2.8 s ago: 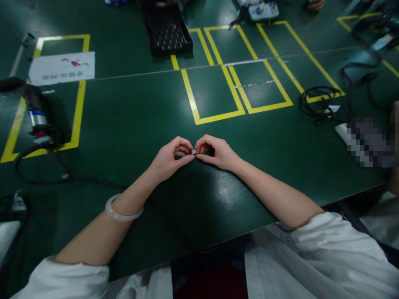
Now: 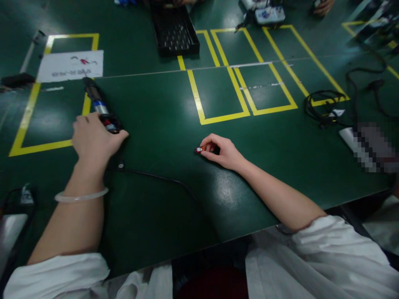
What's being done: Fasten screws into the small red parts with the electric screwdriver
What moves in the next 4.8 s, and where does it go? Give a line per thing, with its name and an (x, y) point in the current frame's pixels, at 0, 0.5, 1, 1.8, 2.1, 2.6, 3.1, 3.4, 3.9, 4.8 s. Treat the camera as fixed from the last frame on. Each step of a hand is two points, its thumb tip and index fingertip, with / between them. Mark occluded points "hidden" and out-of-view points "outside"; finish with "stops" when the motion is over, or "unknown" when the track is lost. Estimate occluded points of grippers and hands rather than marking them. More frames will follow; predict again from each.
black and blue corded electric screwdriver: (100, 108) (191, 122) (198, 124) (199, 124) (199, 124) (193, 122) (104, 110) (66, 110) stops
small red part with metal clip: (199, 150) (200, 147) (203, 144) (198, 145) (198, 145) (187, 143) (107, 126) (72, 125) (79, 126) (205, 149)
left hand: (130, 129)/(102, 116) (193, 152)/(187, 128) (196, 155)/(193, 130) (198, 154)/(191, 131) (200, 149)/(192, 128) (190, 146)/(182, 124) (119, 126)/(96, 113) (86, 126)/(64, 120) (91, 126)/(72, 125) (205, 148)/(206, 136)

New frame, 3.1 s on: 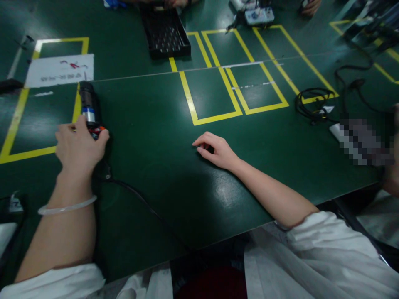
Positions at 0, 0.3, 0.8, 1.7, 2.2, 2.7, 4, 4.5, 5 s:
black and blue corded electric screwdriver: (89, 114) (51, 116) (51, 116) (51, 116) (51, 116) (51, 116) (51, 116) (92, 115) (127, 114)
small red part with metal clip: (99, 130) (62, 131) (69, 131) (198, 149) (197, 147) stops
left hand: (111, 130)/(87, 117) (77, 130)/(54, 125) (82, 131)/(62, 130) (197, 148)/(199, 137) (197, 147)/(195, 149) (196, 152)/(193, 145) (131, 131)/(119, 117) unknown

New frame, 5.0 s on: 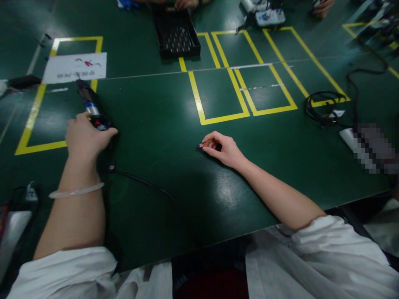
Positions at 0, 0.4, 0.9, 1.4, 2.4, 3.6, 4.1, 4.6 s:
black and blue corded electric screwdriver: (140, 111) (164, 112) (199, 124) (199, 125) (186, 121) (55, 112) stops
small red part with metal clip: (201, 145) (203, 143) (203, 144) (199, 145) (179, 140) hidden hidden hidden

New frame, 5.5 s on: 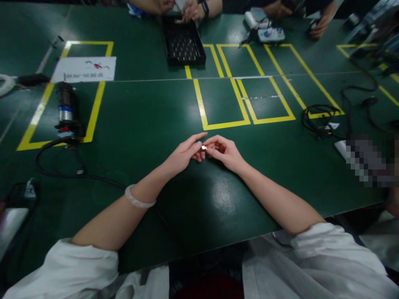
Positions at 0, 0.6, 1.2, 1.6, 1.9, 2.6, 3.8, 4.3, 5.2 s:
black and blue corded electric screwdriver: (66, 113) (66, 113) (66, 113) (66, 113) (66, 113) (66, 113) (66, 113) (99, 112) (146, 110)
left hand: (202, 144)/(206, 136) (206, 150)/(203, 146) (206, 150)/(204, 145) (206, 150)/(204, 144) (205, 152)/(203, 143) (206, 151)/(203, 144) (168, 127)/(167, 119) unknown

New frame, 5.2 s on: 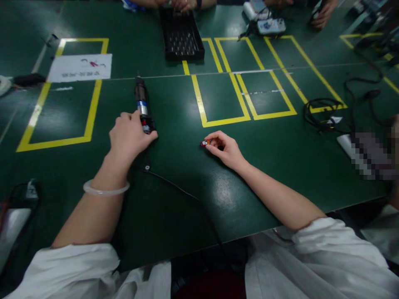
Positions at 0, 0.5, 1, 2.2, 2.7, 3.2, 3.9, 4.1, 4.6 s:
black and blue corded electric screwdriver: (143, 107) (202, 127) (203, 127) (174, 113) (69, 108) (65, 109) stops
small red part with metal clip: (204, 143) (206, 143) (204, 146) (173, 133) (78, 124) (64, 121) (203, 150) (202, 150) (203, 147)
left hand: (157, 132)/(140, 116) (199, 152)/(199, 130) (200, 153)/(200, 131) (178, 135)/(172, 117) (91, 123)/(72, 114) (76, 124)/(55, 117) (202, 148)/(207, 134) (200, 144)/(205, 135) (204, 148)/(202, 150)
right hand: (206, 147)/(206, 141) (207, 146)/(209, 143) (208, 148)/(207, 149) (210, 146)/(206, 139) (209, 147)/(205, 142) (209, 148)/(205, 144) (202, 157)/(200, 149) (203, 155)/(202, 149) (204, 152)/(204, 145)

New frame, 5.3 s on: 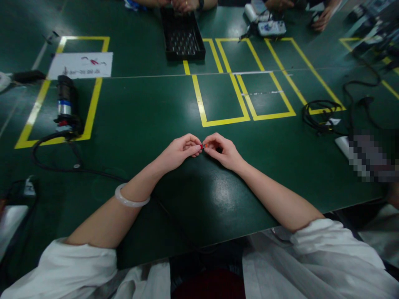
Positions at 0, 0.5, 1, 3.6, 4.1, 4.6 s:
black and blue corded electric screwdriver: (65, 106) (65, 106) (65, 106) (92, 104) (170, 115) (192, 127)
left hand: (203, 148)/(201, 146) (203, 151)/(199, 145) (203, 151)/(199, 145) (123, 125)/(94, 111) (183, 145)/(175, 120) (200, 156)/(195, 131)

